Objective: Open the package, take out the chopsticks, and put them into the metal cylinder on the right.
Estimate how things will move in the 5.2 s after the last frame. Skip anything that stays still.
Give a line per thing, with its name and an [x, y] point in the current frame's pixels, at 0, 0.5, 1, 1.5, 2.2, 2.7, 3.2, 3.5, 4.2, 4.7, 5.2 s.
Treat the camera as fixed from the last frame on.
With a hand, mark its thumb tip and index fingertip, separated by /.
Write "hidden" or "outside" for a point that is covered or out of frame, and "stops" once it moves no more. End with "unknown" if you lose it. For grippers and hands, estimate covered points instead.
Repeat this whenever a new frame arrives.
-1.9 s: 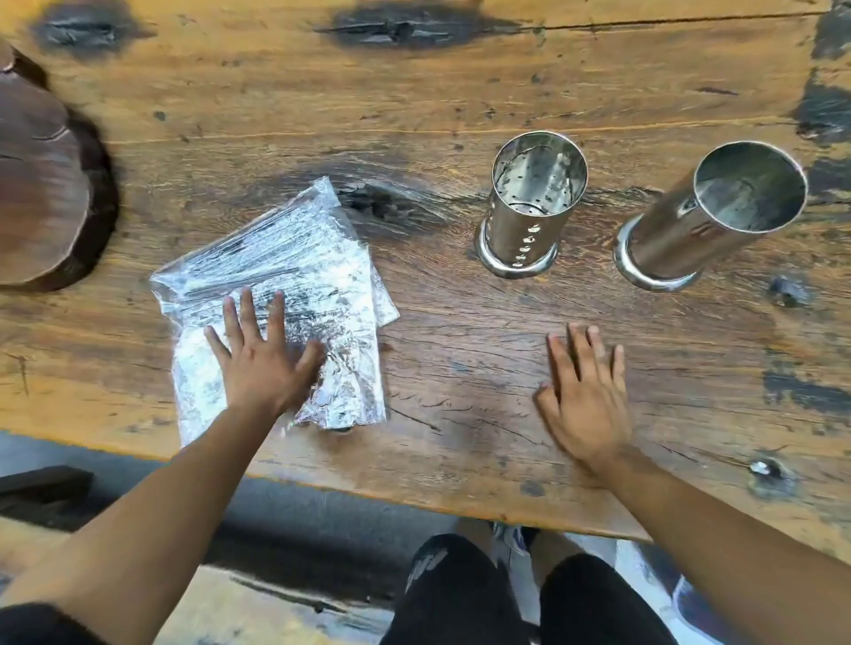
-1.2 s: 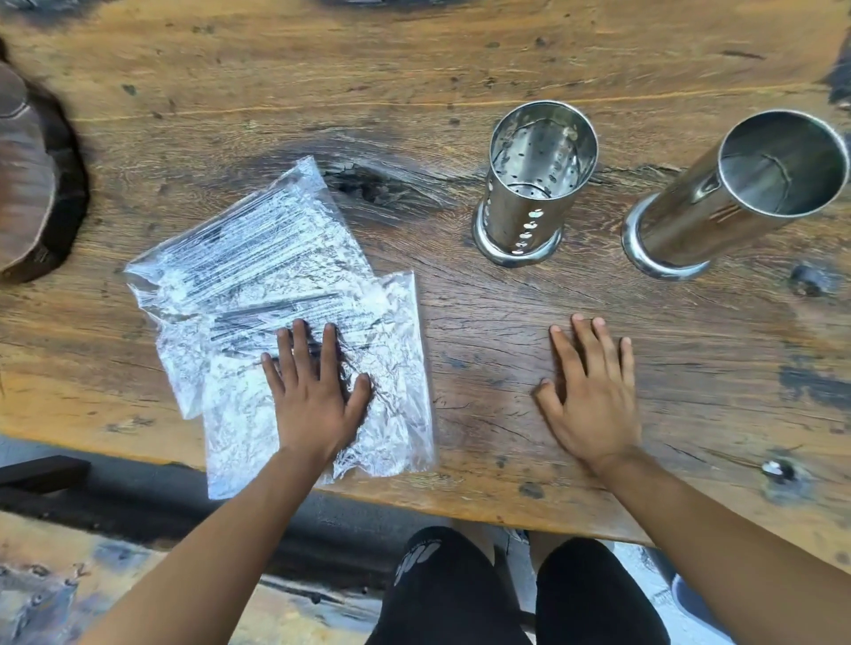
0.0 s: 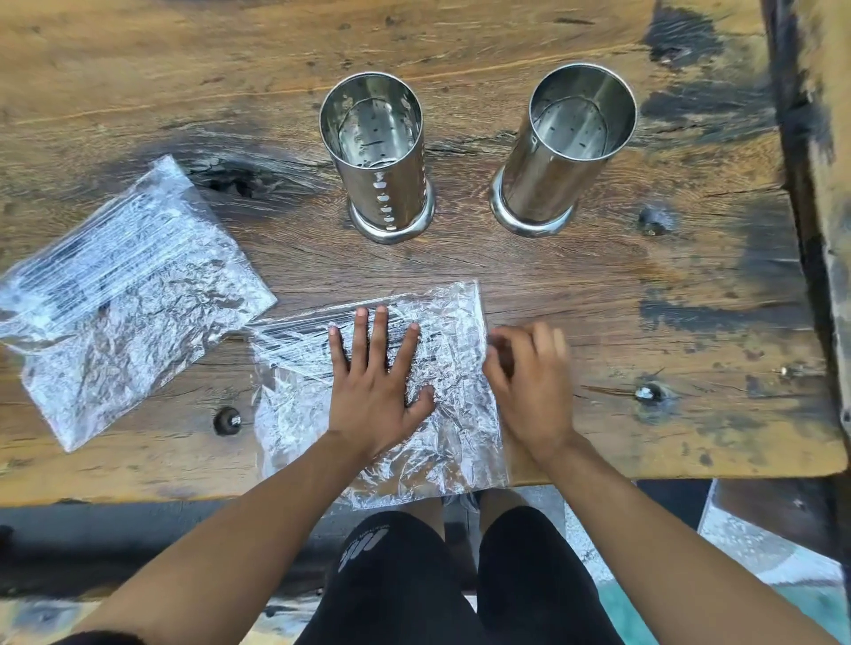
clear plastic bag: [378, 396] [378, 395] [379, 397] [383, 378] [386, 392] [391, 394] [398, 398] [384, 407] [388, 396] stops
bundle of dark brown chopsticks: [352, 335] [355, 337] [357, 337] [367, 338] [365, 338] [367, 332] [373, 326] [365, 333] [353, 329] [357, 332] [360, 338]
left hand: [427, 383]/[406, 323] [428, 383]/[409, 322] [427, 385]/[409, 322] [426, 383]/[406, 325] [425, 385]/[406, 326] [424, 370]/[409, 315] [369, 359]/[340, 284] [350, 362]/[306, 300] [349, 352]/[312, 304] [352, 354]/[312, 299] [346, 357]/[304, 303]
right hand: [488, 349]/[493, 338] [451, 348]/[468, 358] [464, 347]/[475, 361] [520, 339]/[532, 352] [523, 391]/[547, 416] [512, 346]/[502, 336] [496, 336]/[489, 338] [461, 347]/[441, 331] [410, 346]/[384, 314] [416, 360]/[388, 303] [418, 345]/[410, 326]

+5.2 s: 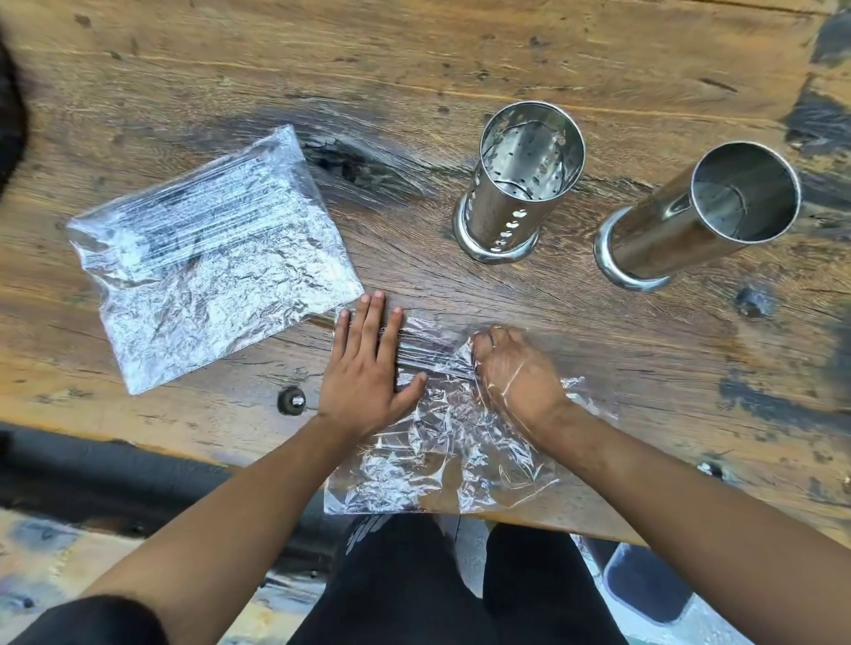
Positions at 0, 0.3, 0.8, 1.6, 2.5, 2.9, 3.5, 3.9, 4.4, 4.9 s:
clear plastic bag: [452, 418] [449, 420] [451, 420] [448, 423] [454, 430] [457, 410] [455, 402] [463, 396] stops
bundle of dark brown chopsticks: [439, 350] [446, 355] [464, 367] [484, 373] [562, 411] [621, 413] outside outside [790, 174] [759, 175]
left hand: [424, 367]/[391, 303] [425, 369]/[393, 302] [428, 368]/[387, 302] [431, 370]/[388, 304] [463, 415]/[457, 363] [492, 432]/[476, 338] [483, 400]/[474, 330] [492, 391]/[476, 325] [495, 385]/[475, 322] [494, 392]/[475, 324]
right hand: [494, 370]/[488, 349] [495, 356]/[487, 364] [535, 400]/[523, 398] [495, 385]/[487, 364] [538, 412]/[542, 378] [587, 400]/[601, 407] outside outside [746, 160]/[734, 160] [778, 198]/[799, 177]

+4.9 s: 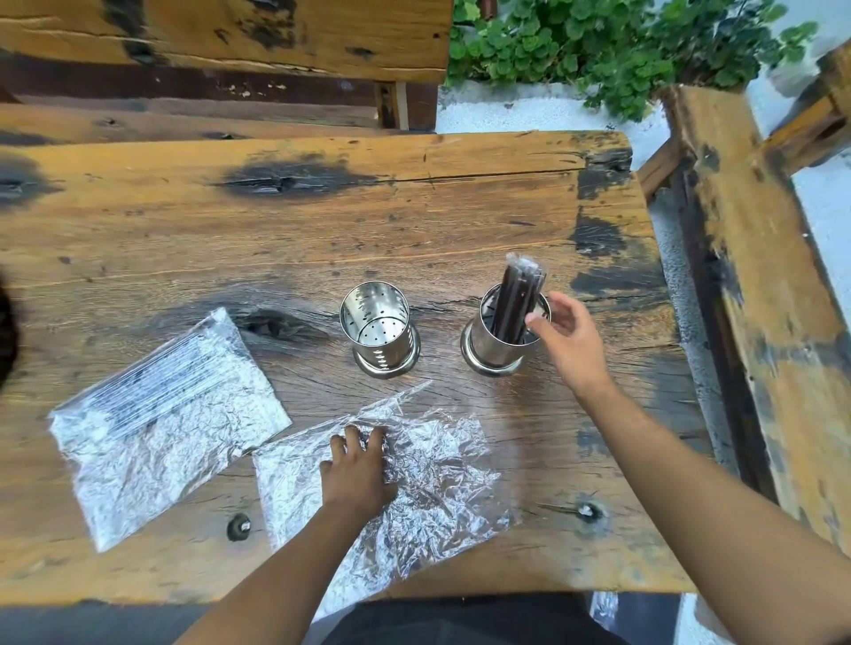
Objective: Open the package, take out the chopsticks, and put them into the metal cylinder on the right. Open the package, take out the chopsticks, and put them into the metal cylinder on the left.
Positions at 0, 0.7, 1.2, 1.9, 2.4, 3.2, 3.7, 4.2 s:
clear plastic bag: [380, 492] [380, 488] [380, 492] [401, 510] [383, 509] [243, 324] [213, 284] [219, 301]
clear plastic bag: [168, 426] [168, 426] [168, 426] [168, 426] [168, 426] [173, 423] [195, 446] [233, 476]
bundle of black chopsticks: [149, 390] [149, 390] [149, 390] [149, 390] [149, 390] [141, 381] [181, 408] [224, 431]
left hand: [400, 482]/[380, 428] [399, 483]/[379, 428] [398, 485]/[379, 428] [367, 507]/[369, 484] [268, 475]/[241, 469] [173, 414]/[146, 386] [205, 451]/[181, 412] [242, 480]/[219, 436]
right hand: [528, 316]/[547, 296] [525, 264]/[535, 290] [565, 365]/[569, 362] [397, 537]/[411, 475] [391, 496]/[386, 482] [263, 344]/[265, 335] [218, 281]/[232, 270] [231, 343]/[239, 335]

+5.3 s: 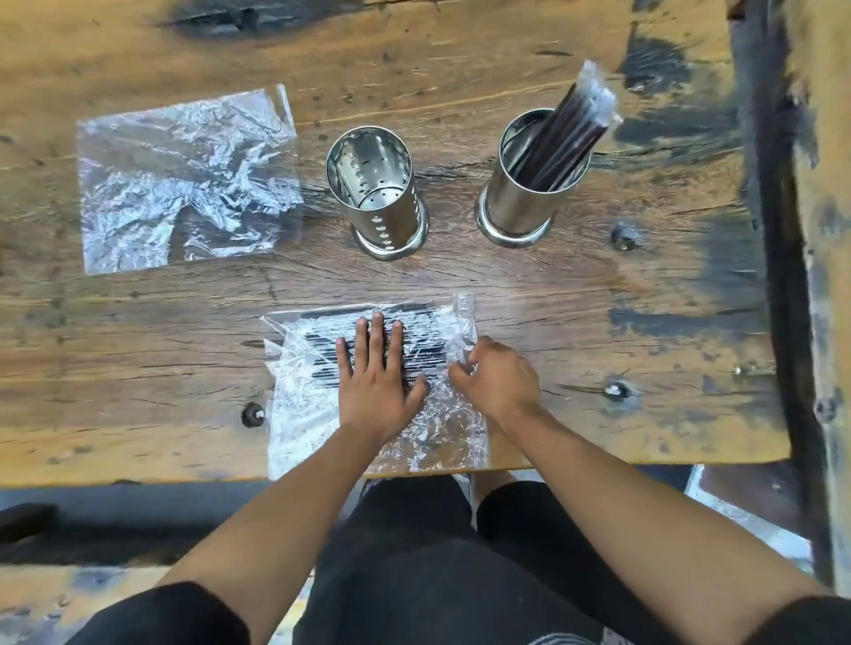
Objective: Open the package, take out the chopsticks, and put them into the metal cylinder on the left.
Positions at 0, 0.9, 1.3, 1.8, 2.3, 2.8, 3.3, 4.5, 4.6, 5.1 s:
bundle of black chopsticks: [378, 346] [375, 348] [376, 348] [374, 348] [373, 346] [388, 342] [377, 347] [379, 356] [379, 356] [410, 357]
left hand: [423, 374]/[391, 322] [422, 374]/[390, 323] [423, 373]/[390, 323] [423, 373]/[391, 324] [410, 366]/[393, 321] [347, 359]/[341, 316] [351, 389]/[331, 308] stops
right hand: [454, 358]/[472, 361] [504, 347]/[518, 355] [468, 339]/[486, 333] [522, 328]/[523, 349] [473, 344]/[478, 328] [472, 339]/[462, 344] [423, 368]/[409, 350] [432, 359]/[421, 332] [430, 353]/[419, 331] [472, 369]/[456, 343]

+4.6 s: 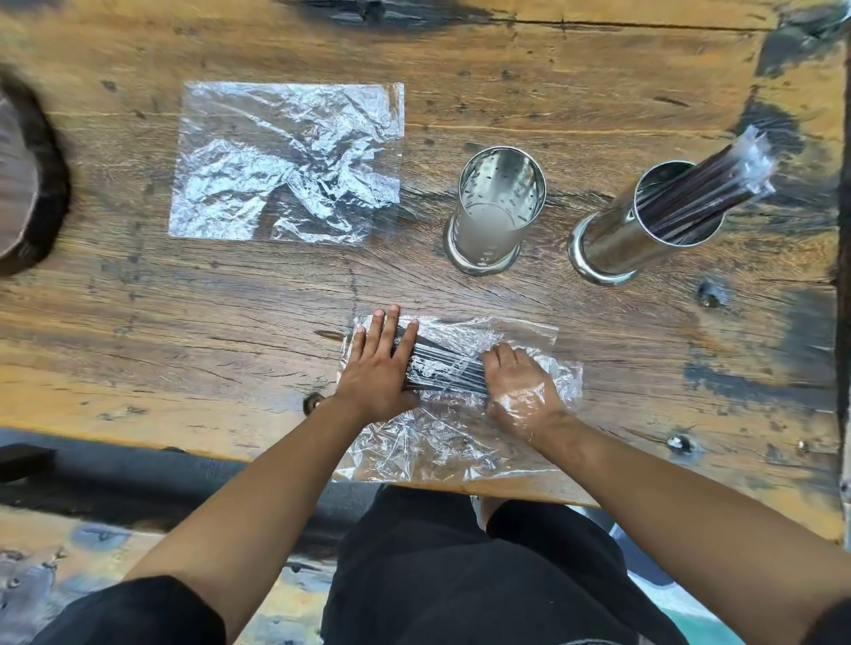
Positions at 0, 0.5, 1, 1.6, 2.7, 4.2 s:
clear plastic bag: [455, 399] [452, 397] [449, 393] [450, 396] [427, 386] [360, 355]
bundle of black chopsticks: [452, 368] [482, 375] [487, 373] [512, 380] [519, 378] [574, 63]
left hand: [422, 396]/[411, 315] [422, 391]/[411, 318] [430, 383]/[404, 318] [429, 386]/[407, 319] [406, 387]/[378, 321] [356, 373]/[349, 329]
right hand: [503, 375]/[493, 350] [542, 398]/[527, 369] [516, 395]/[498, 362] [538, 391]/[515, 362] [501, 393]/[508, 364] [526, 85]/[543, 79]

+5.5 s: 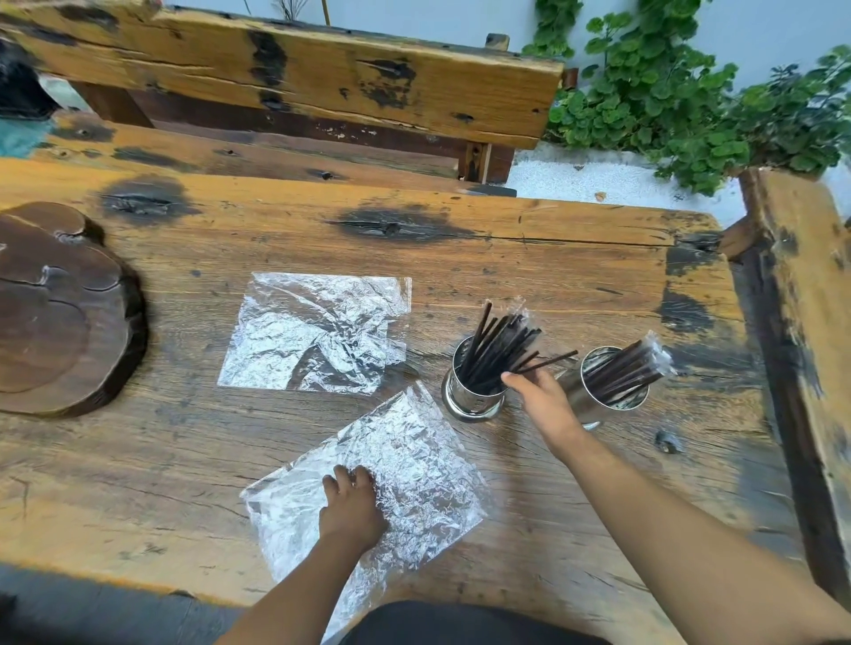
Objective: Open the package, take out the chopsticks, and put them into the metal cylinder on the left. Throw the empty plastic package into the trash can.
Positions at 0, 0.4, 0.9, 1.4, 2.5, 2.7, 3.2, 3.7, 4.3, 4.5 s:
clear plastic bag: [319, 332] [319, 332] [319, 332] [319, 332] [326, 375] [340, 424] [437, 547] [525, 642] outside outside
clear plastic bag: [366, 495] [390, 510] [350, 587] [222, 496] [198, 431] [219, 453] [295, 523] [421, 539] [592, 633] outside
left hand: [376, 516]/[360, 472] [377, 529]/[372, 494] [331, 621]/[320, 599] [210, 515]/[196, 502] [198, 454]/[179, 446] [214, 483]/[200, 471] [273, 547]/[264, 526] [390, 562]/[390, 530] [577, 643]/[566, 602] outside
right hand: [502, 373]/[509, 365] [512, 466]/[519, 451] [498, 557]/[492, 540] [372, 469]/[376, 450] [321, 398]/[321, 383] [331, 443]/[339, 429] [421, 570]/[434, 553] outside outside outside

